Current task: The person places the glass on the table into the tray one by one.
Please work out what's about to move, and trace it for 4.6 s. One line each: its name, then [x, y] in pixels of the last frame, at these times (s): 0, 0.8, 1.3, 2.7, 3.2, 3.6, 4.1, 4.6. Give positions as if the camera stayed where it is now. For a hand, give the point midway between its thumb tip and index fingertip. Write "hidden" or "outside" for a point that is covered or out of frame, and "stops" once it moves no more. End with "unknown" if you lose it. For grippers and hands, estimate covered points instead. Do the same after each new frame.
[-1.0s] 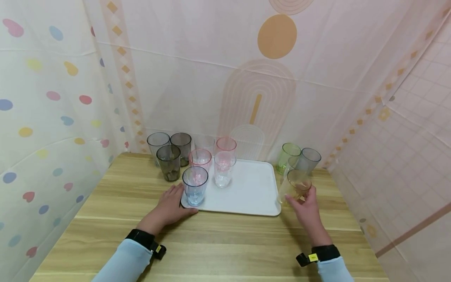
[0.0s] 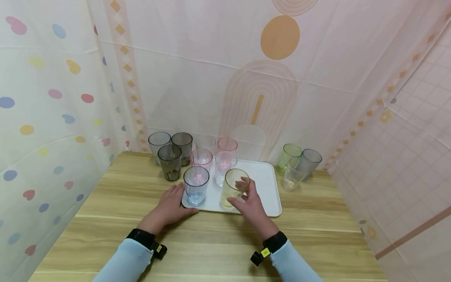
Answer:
yellow glass: [234, 188] [224, 188] stops
clear colourless glass: [294, 175] [294, 175] [294, 175] [294, 173] [293, 174] [288, 173] [265, 168] [251, 159]
right hand: [225, 186] [214, 187] [214, 187] [286, 174] [282, 175] [277, 175] [254, 169] [241, 160]

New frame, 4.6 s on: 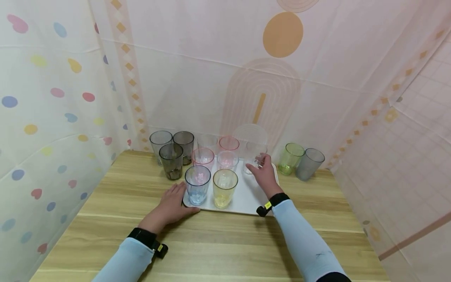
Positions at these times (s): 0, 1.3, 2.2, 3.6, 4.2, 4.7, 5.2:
frosted blue glass: [310, 164] [310, 164] [310, 164] [311, 165] [300, 171] [268, 172] [252, 171]
right hand: [242, 160] [237, 159] [274, 167] [300, 163] [289, 169] [260, 170] [243, 168]

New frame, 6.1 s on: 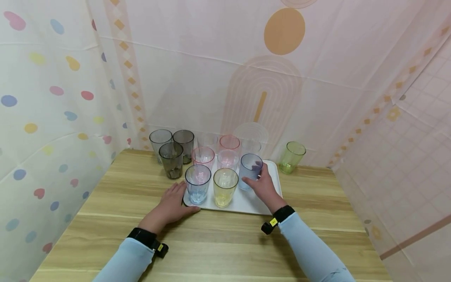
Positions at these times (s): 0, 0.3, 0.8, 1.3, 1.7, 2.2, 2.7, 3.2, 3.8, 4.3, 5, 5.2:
green glass: [292, 157] [292, 157] [292, 157] [292, 156] [293, 157] [296, 162] [291, 179] [262, 188] [250, 189] stops
right hand: [239, 169] [240, 170] [273, 166] [284, 154] [282, 154] [286, 160] [280, 175] [251, 185] [239, 185] [238, 186] [238, 186] [243, 190]

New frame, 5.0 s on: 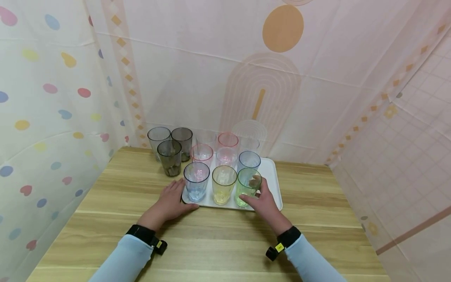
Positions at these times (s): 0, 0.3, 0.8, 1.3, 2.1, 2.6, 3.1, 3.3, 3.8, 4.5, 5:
dark smoky glass: [170, 158] [170, 158] [170, 158] [170, 158] [157, 177] [178, 200] [222, 216] [230, 219] [234, 220] [262, 214] [273, 207]
left hand: [182, 191] [179, 192] [158, 166] [160, 156] [147, 176] [168, 199] [210, 215] [217, 218] [221, 219] [186, 205] [163, 199]
right hand: [236, 184] [242, 188] [261, 200] [263, 205] [262, 207] [254, 211] [231, 217] [226, 221] [223, 222] [250, 216] [261, 207]

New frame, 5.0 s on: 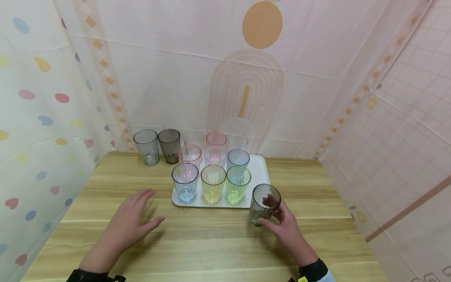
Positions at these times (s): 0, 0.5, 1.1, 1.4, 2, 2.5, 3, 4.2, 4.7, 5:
dark smoky glass: [264, 204] [268, 162] [260, 148] [259, 150] stops
left hand: [151, 203] [151, 203] [145, 208] [144, 208] [143, 209] [143, 209] [142, 205] [130, 141] [135, 141] [131, 148]
right hand: [252, 205] [256, 163] [250, 149] [248, 150] [247, 151] [250, 154] [264, 178] [266, 214] stops

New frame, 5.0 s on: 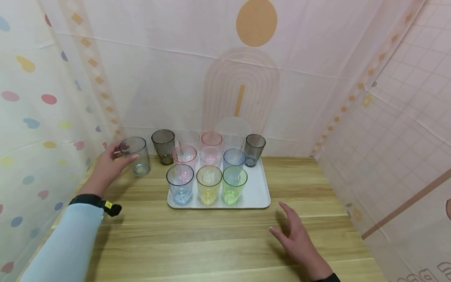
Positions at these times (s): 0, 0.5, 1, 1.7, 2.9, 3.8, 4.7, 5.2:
grey-blue transparent glass: [136, 156] [130, 185] [177, 207] [222, 222] [258, 215] [263, 176] [256, 168] [256, 168]
left hand: [124, 149] [116, 178] [163, 204] [209, 219] [142, 212] [137, 213] [134, 216] [133, 216]
right hand: [264, 213] [261, 210] [243, 212] [214, 217] [249, 210] [255, 170] [247, 161] [252, 163]

